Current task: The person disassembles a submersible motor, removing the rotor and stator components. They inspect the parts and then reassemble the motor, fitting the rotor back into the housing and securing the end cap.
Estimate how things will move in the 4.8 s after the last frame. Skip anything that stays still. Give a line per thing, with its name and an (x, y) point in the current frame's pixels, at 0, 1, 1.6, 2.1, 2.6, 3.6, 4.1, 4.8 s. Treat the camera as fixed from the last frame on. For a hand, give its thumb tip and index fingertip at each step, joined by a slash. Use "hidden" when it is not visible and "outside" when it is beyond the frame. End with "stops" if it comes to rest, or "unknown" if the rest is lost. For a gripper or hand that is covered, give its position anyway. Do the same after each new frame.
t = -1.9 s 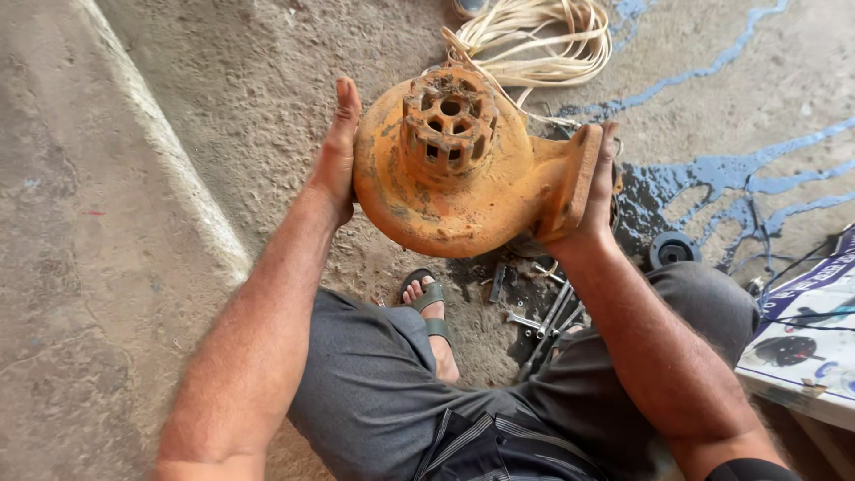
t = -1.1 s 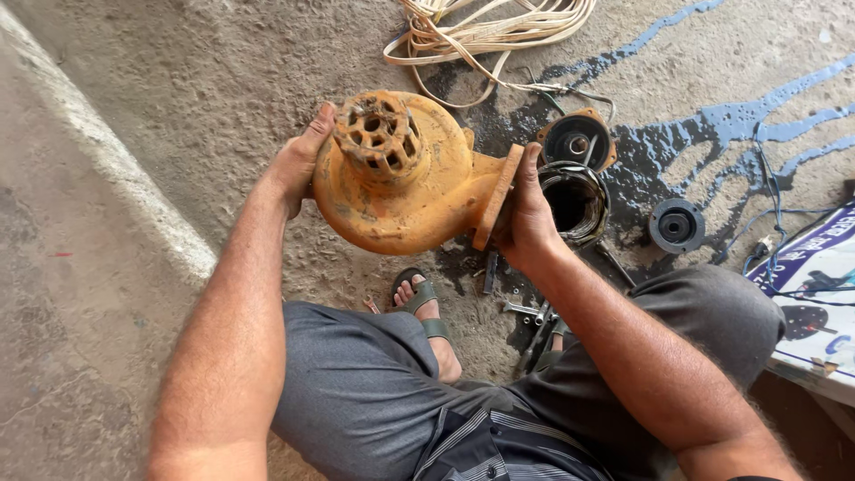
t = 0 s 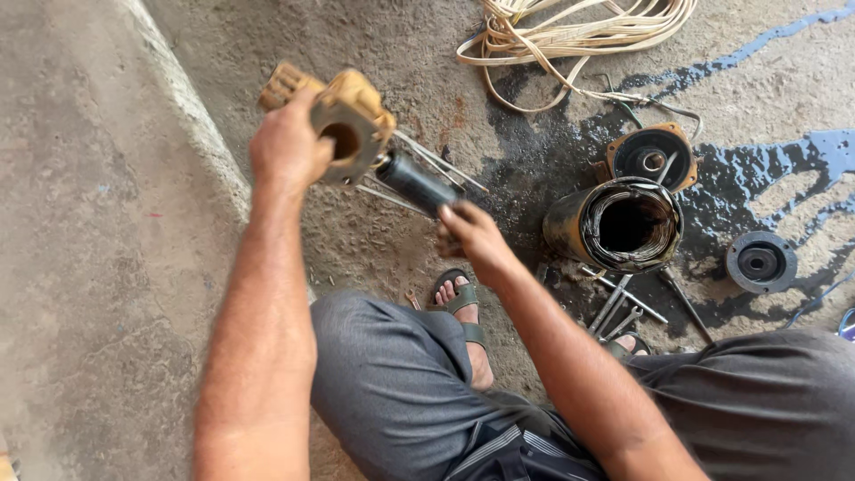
orange pump housing with rotor: (363, 144) (341, 197) (328, 198) (329, 202) (341, 207) (376, 214) (378, 211) (383, 213)
left hand: (331, 148)/(315, 99) (289, 179)/(270, 161) (270, 172)/(255, 163) (268, 186)/(247, 165) (280, 186)/(261, 170) (315, 174)/(290, 161) (354, 163)/(303, 145) (371, 176)/(309, 152)
right hand: (440, 208)/(437, 209) (437, 237)/(444, 210) (440, 222)/(442, 222) (438, 259)/(441, 256) (447, 271)/(453, 258) (493, 265)/(499, 244) (449, 260)/(487, 257) (454, 240)/(477, 262)

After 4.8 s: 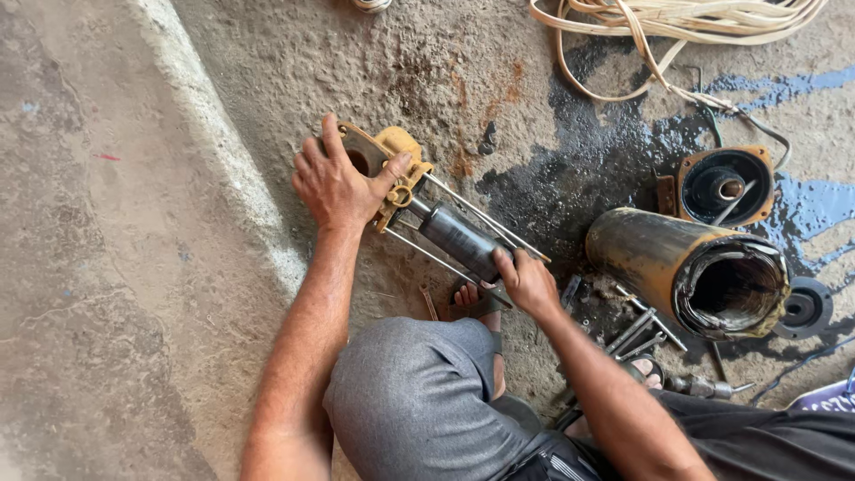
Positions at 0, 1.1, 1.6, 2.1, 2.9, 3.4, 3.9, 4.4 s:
left hand: (405, 156)/(329, 111) (402, 158)/(358, 108) (403, 162)/(355, 113) (399, 160)/(355, 114) (399, 158)/(350, 113) (392, 154)/(348, 108) (400, 154)/(350, 111) (393, 157)/(349, 120)
right hand: (490, 242)/(504, 264) (482, 250)/(496, 266) (483, 250)/(498, 270) (485, 248)/(500, 267) (481, 257)/(502, 264) (476, 275)/(511, 237) stops

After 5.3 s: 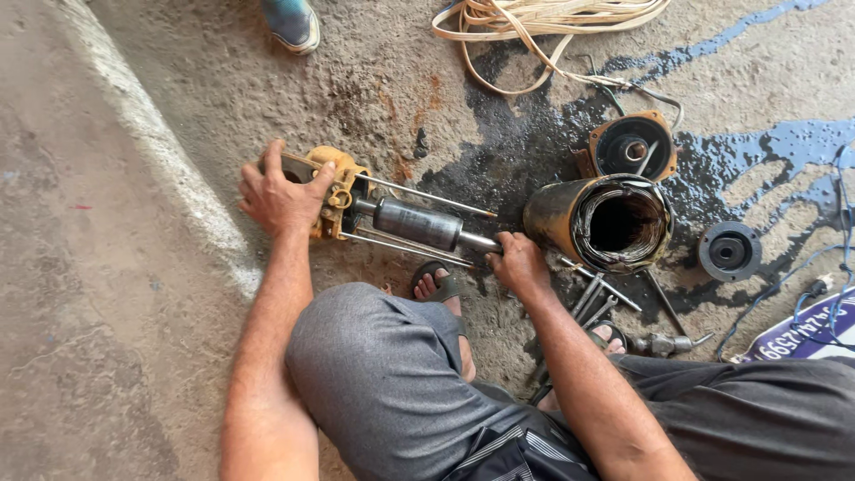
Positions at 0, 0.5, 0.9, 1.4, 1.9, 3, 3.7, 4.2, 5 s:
orange pump housing with rotor: (358, 204) (375, 204) (381, 209) (399, 192) stops
cylindrical steel stator with windings: (601, 220) (601, 220) (601, 220) (601, 220) (601, 220) (601, 220) (600, 226) (604, 225) (545, 171)
left hand: (330, 168)/(280, 143) (344, 174)/(278, 153) (360, 192)/(289, 161) (357, 200)/(329, 138) (510, 243)/(540, 183) (508, 243)/(526, 200) (567, 232)/(549, 202) (572, 236)/(563, 210) (547, 192)/(535, 170)
right hand: (485, 255)/(497, 234) (465, 248)/(476, 227) (623, 259)/(635, 228) (629, 313)/(630, 243) (572, 273)/(592, 194) (599, 278)/(620, 218) (601, 350)/(591, 250) (662, 296)/(691, 271) (581, 251)/(577, 204)

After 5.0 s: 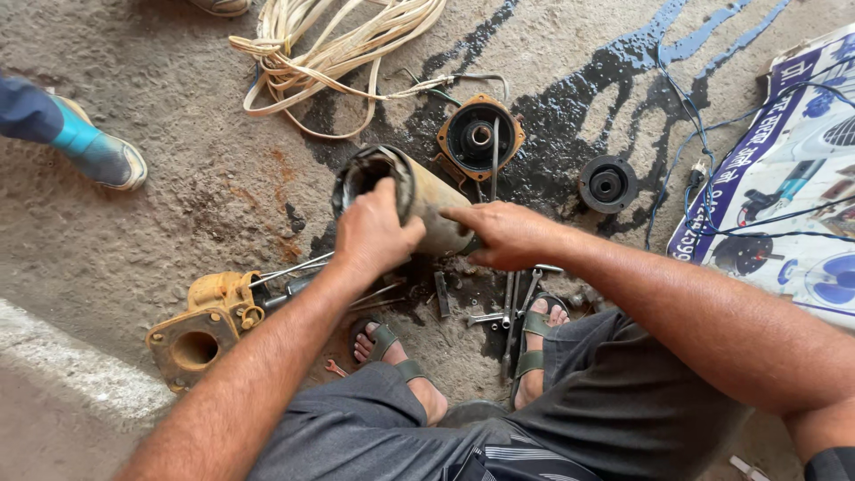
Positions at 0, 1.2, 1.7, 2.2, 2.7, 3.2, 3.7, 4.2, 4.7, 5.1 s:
cylindrical steel stator with windings: (405, 200) (360, 211) (417, 209) (391, 186) (334, 162) (337, 154) stops
orange end cap with black interior: (480, 136) (480, 136) (480, 136) (463, 144) (441, 146) (413, 110) (380, 109) stops
left hand: (412, 222)/(394, 206) (320, 189)/(292, 191) (376, 174)/(350, 181) (381, 166)/(370, 134) (279, 95)/(335, 113) (267, 88)/(330, 105) (254, 81)/(323, 108) (256, 79)/(322, 111) (251, 76)/(320, 111) (239, 77)/(318, 109)
right hand: (470, 260)/(448, 216) (413, 222)/(420, 214) (471, 219)/(481, 205) (371, 241)/(371, 192) (334, 264)/(321, 233) (388, 237)/(392, 215) (389, 186)/(396, 141) (371, 221)/(372, 172) (351, 203)/(378, 134) (348, 226)/(385, 154)

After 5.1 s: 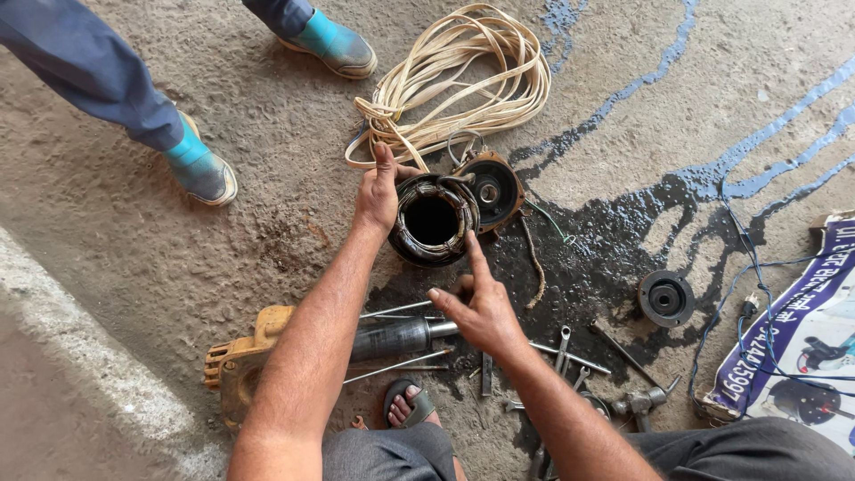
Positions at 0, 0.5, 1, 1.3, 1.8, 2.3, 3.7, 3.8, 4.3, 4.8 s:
cylindrical steel stator with windings: (433, 220) (434, 220) (435, 220) (431, 217) (438, 217) (466, 232) (481, 242) stops
orange end cap with black interior: (489, 192) (489, 192) (489, 192) (489, 192) (489, 192) (480, 176) (495, 181) stops
left hand: (377, 142)/(424, 177) (377, 140)/(424, 173) (364, 139)/(426, 171) (360, 134)/(427, 167) (376, 160)/(433, 165) (477, 236)/(467, 175) (492, 299)/(499, 206) stops
right hand: (433, 291)/(478, 231) (467, 268)/(477, 205) (401, 258)/(405, 210) (411, 253)/(407, 215) (417, 236)/(466, 166) (474, 246)/(525, 181) (519, 234)/(545, 196) (516, 241)/(545, 193) (510, 261)/(543, 195) (522, 234)/(536, 198)

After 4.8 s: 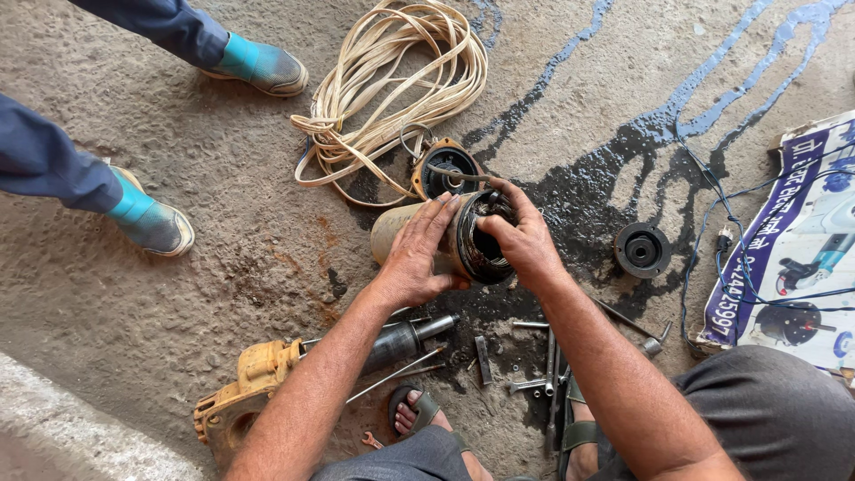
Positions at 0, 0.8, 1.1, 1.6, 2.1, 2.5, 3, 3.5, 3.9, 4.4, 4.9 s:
cylindrical steel stator with windings: (445, 238) (444, 237) (444, 239) (441, 239) (440, 241) (441, 239) (416, 247) (416, 282) (430, 286) (429, 285) (425, 278)
orange end cap with black interior: (449, 174) (449, 174) (449, 174) (449, 174) (449, 174) (449, 174) (442, 181) (451, 200) stops
left hand: (465, 290)/(456, 201) (459, 290)/(452, 200) (462, 291)/(456, 201) (459, 290)/(454, 200) (455, 292)/(449, 204) (442, 289)/(433, 200) (403, 306)/(385, 206) (410, 351)/(386, 266) (432, 355)/(407, 273) (427, 351)/(413, 255) (429, 342)/(419, 242)
right hand: (484, 222)/(492, 182) (475, 248)/(497, 178) (477, 253)/(503, 177) (469, 220)/(497, 182) (471, 261)/(492, 175) (463, 281)/(488, 175) (453, 270)/(463, 213) (467, 308)/(465, 266) (482, 301)/(477, 265) (477, 295)/(474, 258) (480, 282)/(477, 246)

